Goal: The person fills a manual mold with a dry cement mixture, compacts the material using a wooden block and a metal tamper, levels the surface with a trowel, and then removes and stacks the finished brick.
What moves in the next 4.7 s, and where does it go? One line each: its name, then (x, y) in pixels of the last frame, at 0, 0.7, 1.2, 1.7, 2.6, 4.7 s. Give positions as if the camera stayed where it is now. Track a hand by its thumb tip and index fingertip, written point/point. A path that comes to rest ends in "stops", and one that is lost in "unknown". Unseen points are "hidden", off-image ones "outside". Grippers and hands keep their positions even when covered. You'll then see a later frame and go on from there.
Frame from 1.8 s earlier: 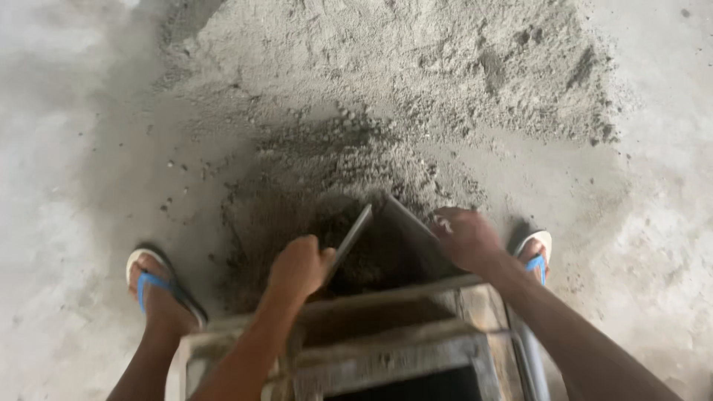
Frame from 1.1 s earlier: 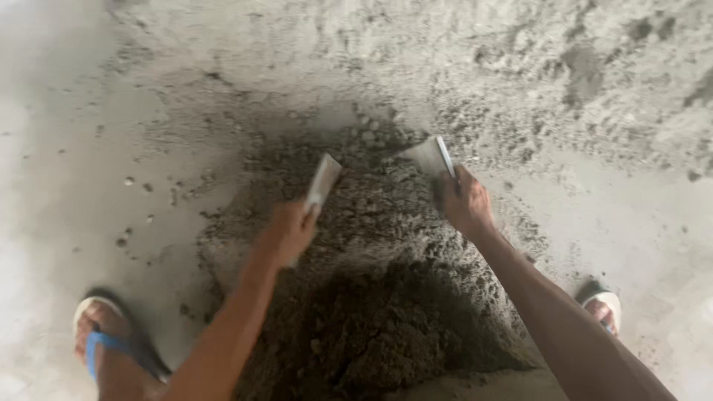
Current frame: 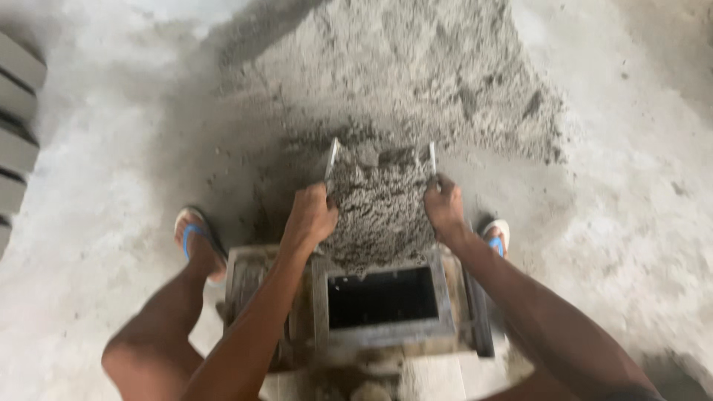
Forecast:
metal scraper plate: (332, 169) (375, 213) (305, 233) (300, 271) (348, 260) (269, 315)
metal scraper plate: (432, 169) (402, 248) (428, 230) (341, 219) (399, 260) (497, 334)
left hand: (329, 201)/(329, 202) (352, 232)/(347, 236) (312, 273)/(303, 265) (311, 303)/(310, 306) (364, 308)/(343, 282) (261, 330)/(242, 329)
right hand: (432, 175)/(434, 175) (440, 269)/(408, 243) (473, 218)/(455, 220) (358, 216)/(352, 214) (415, 311)/(409, 273) (504, 344)/(506, 358)

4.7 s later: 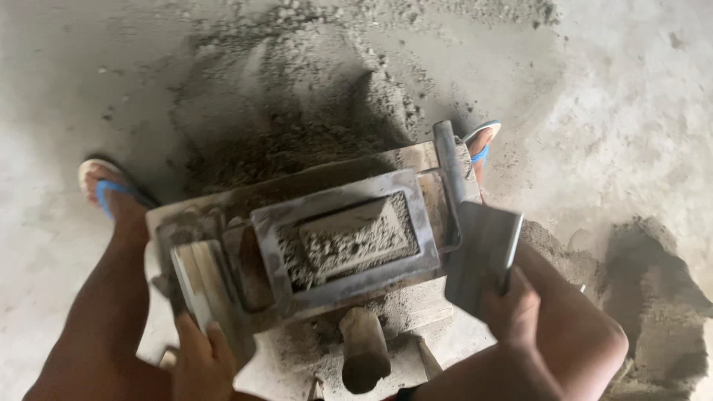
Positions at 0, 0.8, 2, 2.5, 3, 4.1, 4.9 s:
metal scraper plate: (212, 301) (299, 91) (288, 139) hidden hidden (299, 142) (299, 142)
metal scraper plate: (485, 258) (365, 116) stops
wooden press block with handle: (169, 359) hidden hidden outside outside (377, 240) (338, 264)
metal tamper rod: (452, 184) (452, 184) (452, 184) hidden hidden (489, 201) (426, 291)
left hand: (212, 311)/(190, 312) (271, 71)/(268, 67) (197, 147)/(183, 168) (159, 379)/(136, 366) outside (408, 247)/(382, 209) (323, 284)/(298, 214)
right hand: (493, 270)/(496, 283) (334, 87)/(348, 70) (292, 140)/(271, 117) outside (90, 370)/(68, 344) (490, 176)/(484, 177) (390, 289)/(394, 267)

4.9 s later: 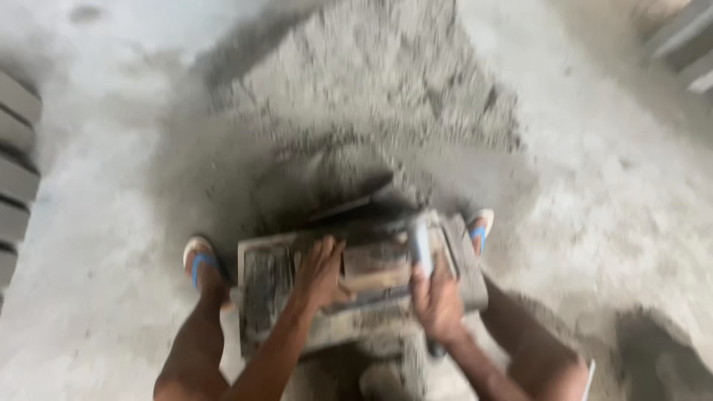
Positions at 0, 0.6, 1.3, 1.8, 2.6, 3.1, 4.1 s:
wooden press block with handle: (368, 267) (366, 255) (364, 267) (367, 269) (179, 365) outside outside
metal tamper rod: (426, 278) (419, 299) (435, 310) (434, 253) (441, 248) stops
flat metal leveling trowel: (588, 379) (588, 379) (588, 379) (588, 379) hidden hidden (591, 393)
left hand: (353, 298)/(340, 245) (357, 296)/(339, 241) (365, 294)/(346, 240) (397, 271)/(386, 239) (169, 389)/(140, 368) (190, 315)/(164, 301) (652, 353)/(636, 346)
right hand: (402, 279)/(405, 268) (398, 271)/(391, 287) (424, 268)/(411, 251) (437, 256)/(422, 243) (152, 385)/(145, 363) (258, 294)/(246, 285) (603, 377)/(610, 383)

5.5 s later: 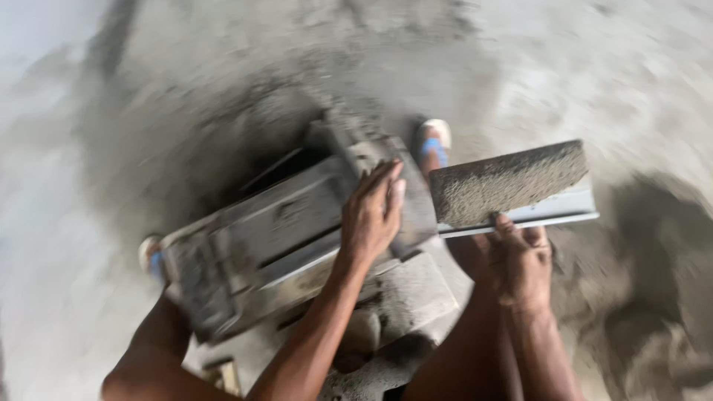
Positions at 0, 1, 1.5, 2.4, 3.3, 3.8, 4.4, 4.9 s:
flat metal leveling trowel: (513, 192) (263, 237) (324, 203) (285, 204) (324, 208) (351, 170) (340, 205) (256, 238)
left hand: (401, 184)/(402, 163) (198, 247)/(198, 217) (246, 231)/(240, 206) (242, 241)/(237, 215) (242, 241)/(239, 213) (254, 238)/(245, 215) (256, 235)/(244, 214) (155, 232)/(208, 196)
right hand: (498, 220)/(509, 215) (273, 234)/(295, 191) (336, 194)/(360, 151) (314, 201)/(325, 181) (333, 203)/(364, 168) (358, 170)/(372, 152) (357, 205)/(361, 190) (284, 239)/(288, 231)

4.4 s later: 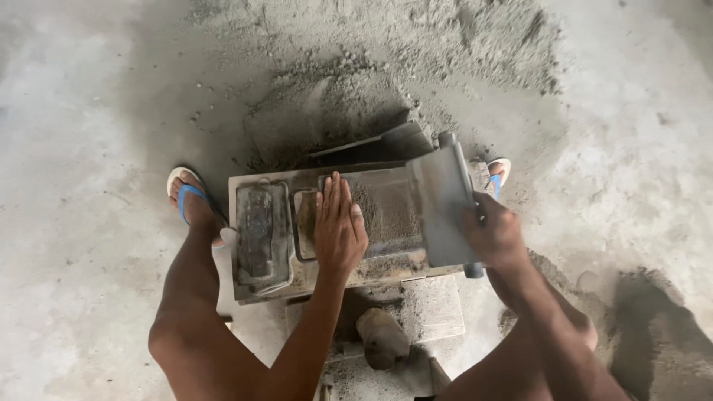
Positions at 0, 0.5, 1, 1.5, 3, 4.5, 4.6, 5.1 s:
metal tamper rod: (462, 205) (462, 205) (462, 205) (462, 205) (448, 216) (432, 272) (429, 257) (422, 279)
flat metal leveling trowel: (446, 206) (364, 206) (633, 291) (568, 352) (575, 324) stops
metal mold lid with handle: (263, 234) (263, 234) hidden hidden (388, 217) (379, 220) (378, 220) (384, 218)
left hand: (355, 205)/(345, 180) (309, 172)/(345, 154) (641, 290)/(634, 275) (610, 268)/(593, 272) (402, 235)/(387, 208) (373, 251)/(357, 193) stops
right hand: (455, 211)/(461, 198) (398, 220)/(392, 213) (665, 331)/(673, 316) (612, 307)/(604, 304) (480, 227)/(471, 229) (406, 216)/(403, 248) (410, 224)/(408, 245) (396, 236)/(396, 265)

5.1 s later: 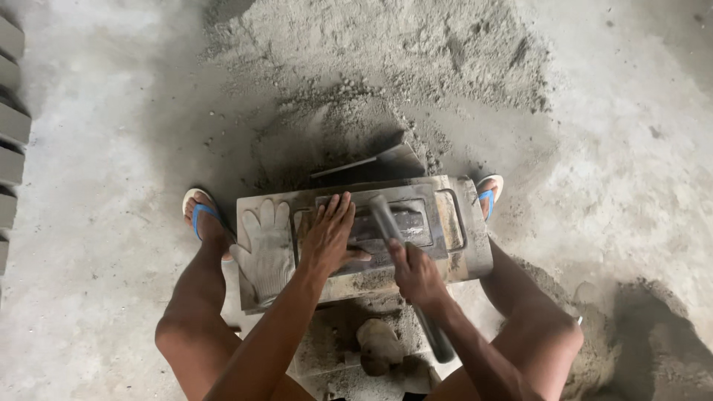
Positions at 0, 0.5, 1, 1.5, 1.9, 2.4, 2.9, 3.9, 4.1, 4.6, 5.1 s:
metal brick mold with handles: (381, 227) (381, 227) (381, 227) (376, 225) (384, 263) (377, 275) (392, 364) (373, 341) stops
metal tamper rod: (412, 278) (429, 282) (476, 235) (465, 230) stops
metal mold lid with handle: (379, 225) (380, 224) (377, 232) (376, 226) (386, 267) (378, 282) (393, 373) (405, 365) (408, 363) (248, 253) (251, 257)
left hand: (367, 256)/(351, 206) (372, 252)/(353, 202) (280, 242)/(265, 220) (277, 223)/(276, 216) (296, 267)/(304, 278) (318, 210)/(305, 215) (299, 328)/(305, 350) (415, 399)/(403, 354) (418, 395)/(404, 354) (265, 254)/(245, 257) (292, 293)/(306, 293)
right hand: (387, 240)/(389, 266) (422, 243)/(408, 267) (473, 221)/(478, 220) (451, 198)/(454, 192) (428, 200)/(431, 198) (463, 275)/(452, 275) (480, 323)/(473, 319) (461, 399)/(456, 353) (452, 388)/(454, 354) (267, 246)/(247, 222) (433, 289)/(422, 279)

